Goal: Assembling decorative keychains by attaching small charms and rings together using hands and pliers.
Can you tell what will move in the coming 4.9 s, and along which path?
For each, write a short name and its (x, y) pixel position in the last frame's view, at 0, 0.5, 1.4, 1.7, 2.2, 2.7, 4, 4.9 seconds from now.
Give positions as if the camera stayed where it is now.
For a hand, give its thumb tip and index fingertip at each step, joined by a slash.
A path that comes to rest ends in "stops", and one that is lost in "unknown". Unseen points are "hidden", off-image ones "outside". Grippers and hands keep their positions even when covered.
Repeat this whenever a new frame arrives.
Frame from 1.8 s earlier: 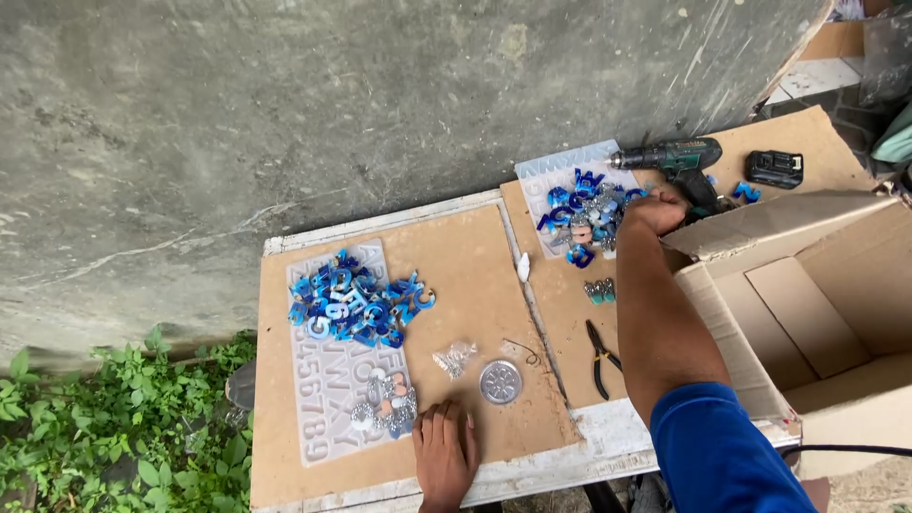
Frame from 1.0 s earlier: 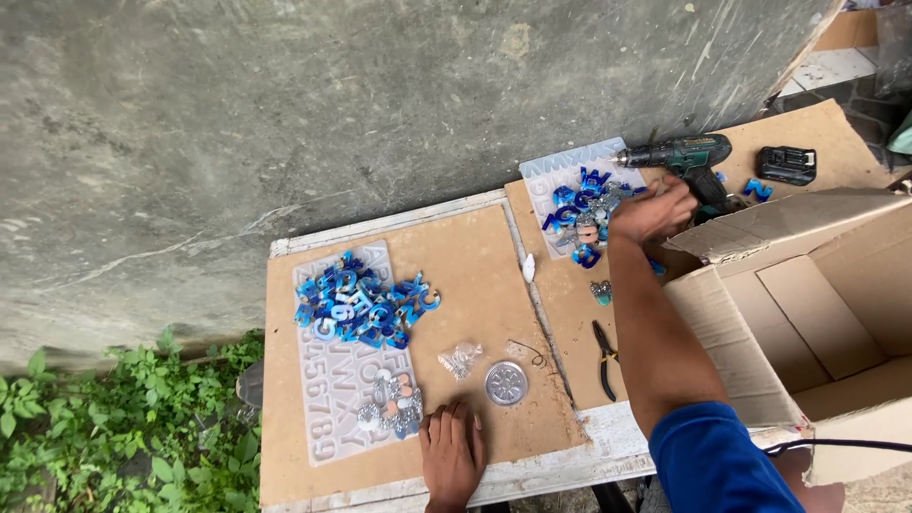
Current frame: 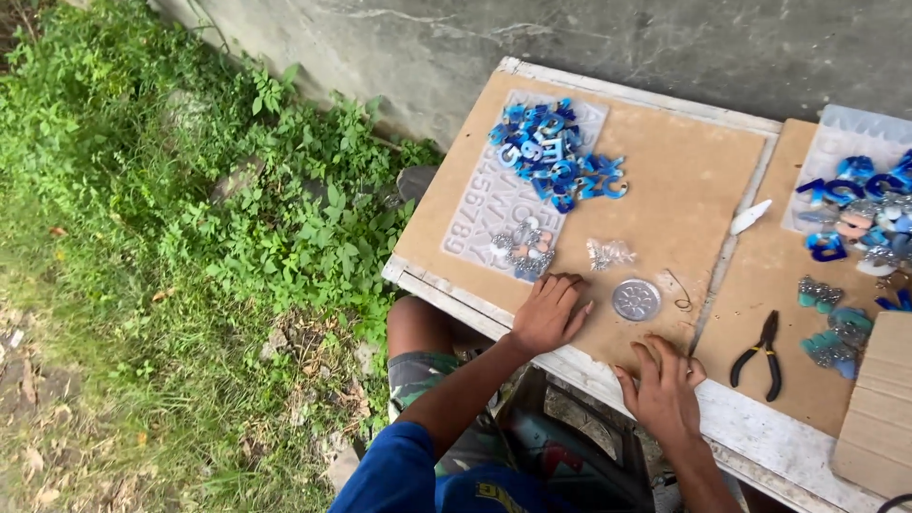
white and silver glitter resin letter: (502, 245) (497, 244) (601, 264) (640, 297) (651, 302) (655, 301) (636, 295) (592, 278)
left hand: (589, 308)/(585, 289) (505, 248)/(490, 224) (601, 265)/(597, 248) (639, 287)/(642, 279) (641, 287)/(644, 323) (659, 318)/(657, 292) (627, 289)/(631, 283) (580, 276)/(582, 275)
right hand: (615, 372)/(634, 344) (620, 370)/(648, 343) (644, 360)/(669, 341) (641, 344)/(684, 317) (636, 317)/(663, 289) (648, 320)/(658, 295) (647, 324)/(657, 303) (650, 279)/(642, 265)

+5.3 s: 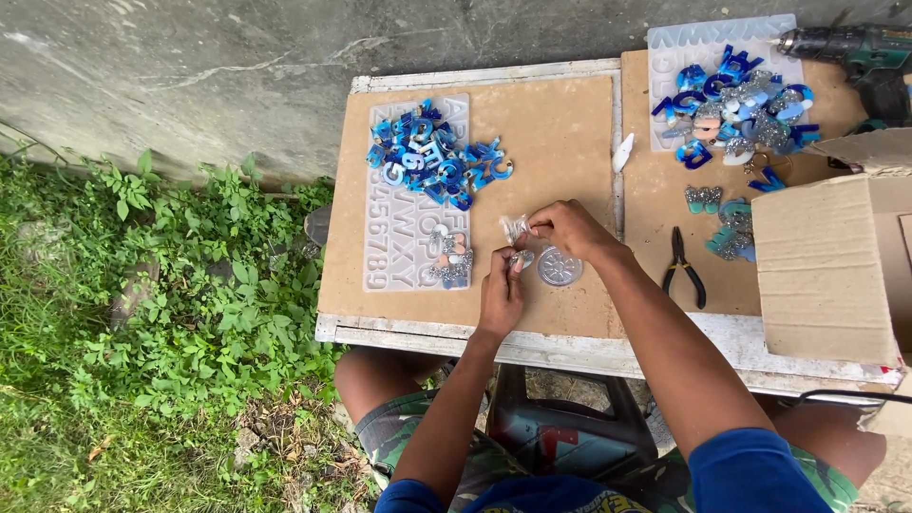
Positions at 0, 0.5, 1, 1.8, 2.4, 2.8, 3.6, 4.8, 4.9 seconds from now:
tiny metal eye screw: hidden hidden hidden (545, 216) (560, 203) (563, 191) (566, 208) (574, 226) (580, 230)
right hand: (537, 235)/(527, 234) (531, 232)/(535, 246) (527, 230)/(538, 236) (548, 215)/(545, 216) (561, 208)/(561, 190) (567, 194)/(566, 194) (569, 212)/(570, 198) (577, 228)/(576, 222) (583, 237)/(585, 230)

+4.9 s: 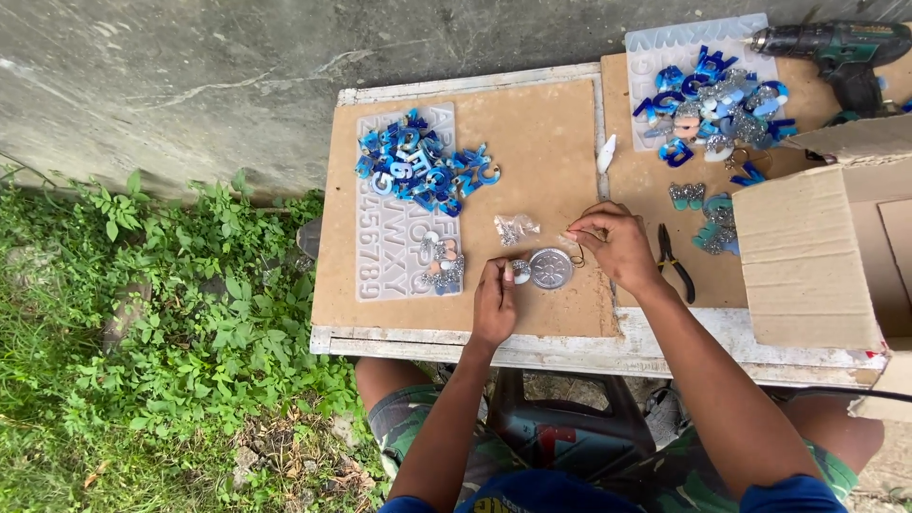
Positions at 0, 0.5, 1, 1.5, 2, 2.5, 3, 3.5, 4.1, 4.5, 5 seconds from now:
white and silver glitter resin letter: (519, 271) (517, 272) (516, 273) (515, 272) (513, 269) (513, 268) (512, 272) (530, 285) (537, 280) stops
tiny metal eye screw: (566, 234) (578, 280) (566, 273) (552, 275) (549, 276) (547, 276) (551, 272) stops
left hand: (504, 269)/(511, 269) (502, 271)/(510, 270) (502, 271)/(510, 270) (501, 270)/(508, 268) (499, 268)/(507, 266) (503, 268)/(507, 265) (503, 268)/(510, 263) (513, 268)/(536, 270) (524, 261)/(550, 263) (526, 263)/(551, 263) (532, 267)/(548, 265)
right hand: (569, 240)/(570, 233) (583, 285)/(585, 282) (569, 276)/(575, 275) (556, 279)/(559, 277) (556, 278)/(559, 277) (554, 278)/(557, 278) (554, 273)/(558, 272) (555, 268)/(548, 271) (552, 274)/(549, 282) (552, 273)/(549, 282) (556, 271)/(554, 277)

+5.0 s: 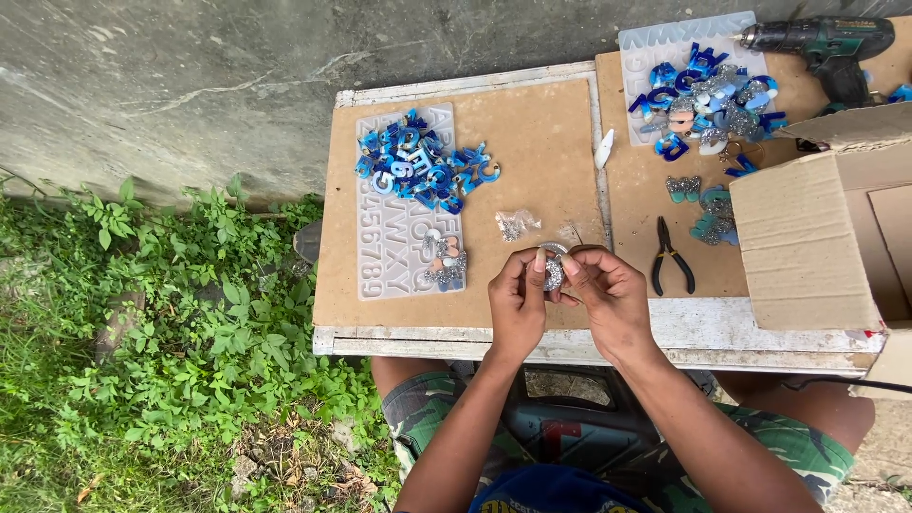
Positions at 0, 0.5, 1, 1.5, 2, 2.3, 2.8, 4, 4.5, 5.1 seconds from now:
white and silver glitter resin letter: (551, 274) (554, 269) (554, 265) (549, 264) (548, 272) (549, 273) (550, 270) (539, 253) (541, 255) (548, 245)
black and yellow pliers: (665, 251) (665, 251) (665, 251) (665, 251) (665, 251) (665, 251) (665, 251) (667, 251) (671, 255) (599, 272)
left hand: (541, 258)/(556, 256) (547, 267)/(554, 265) (558, 269)/(558, 259) (540, 265)/(544, 259) (536, 250)/(555, 256) (537, 252)/(555, 255) (539, 256)/(553, 252) (553, 267)/(541, 236) (536, 252)/(538, 234) (539, 242)/(541, 228)
right hand: (564, 262)/(562, 268) (570, 258)/(565, 260) (571, 259)/(566, 259) (567, 257)/(562, 252) (565, 264)/(566, 251) (567, 264)/(568, 258) (565, 259)/(565, 256) (636, 276)/(673, 280) (657, 255)/(685, 270) (596, 272)/(574, 276)

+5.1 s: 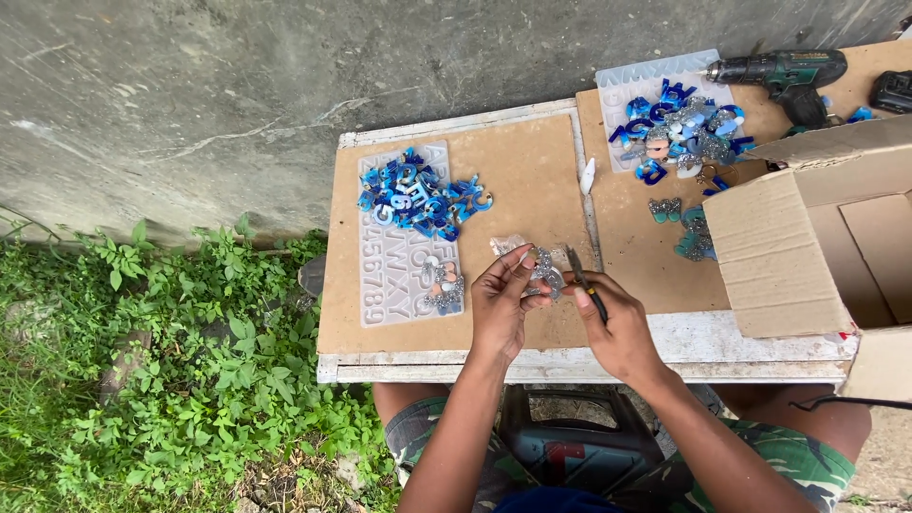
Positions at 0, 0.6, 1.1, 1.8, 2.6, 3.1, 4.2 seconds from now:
left hand: (530, 261)/(531, 248) (533, 262)/(532, 250) (542, 271)/(536, 263) (522, 248)/(539, 250) (542, 255)/(544, 251) (527, 249)/(543, 254) (555, 257)/(540, 241)
right hand: (583, 286)/(564, 291) (572, 291)/(574, 317) (570, 296)/(574, 315) (575, 290)/(575, 309) stops

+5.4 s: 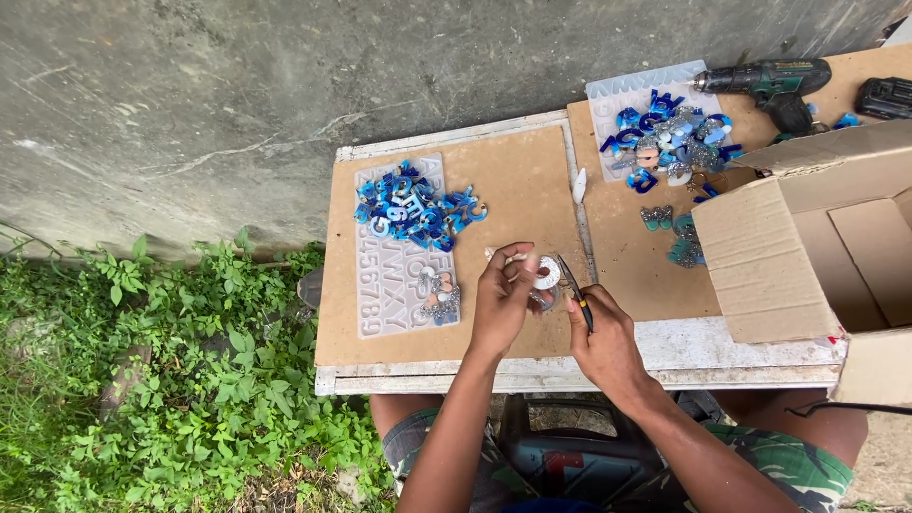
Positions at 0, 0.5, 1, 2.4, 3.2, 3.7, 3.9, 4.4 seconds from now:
left hand: (533, 261)/(535, 252) (530, 258)/(548, 267) (542, 269)/(531, 245) (533, 259)/(546, 263) (527, 258)/(547, 266) (542, 273)/(531, 246) (511, 250)/(544, 265) (554, 283)/(541, 256)

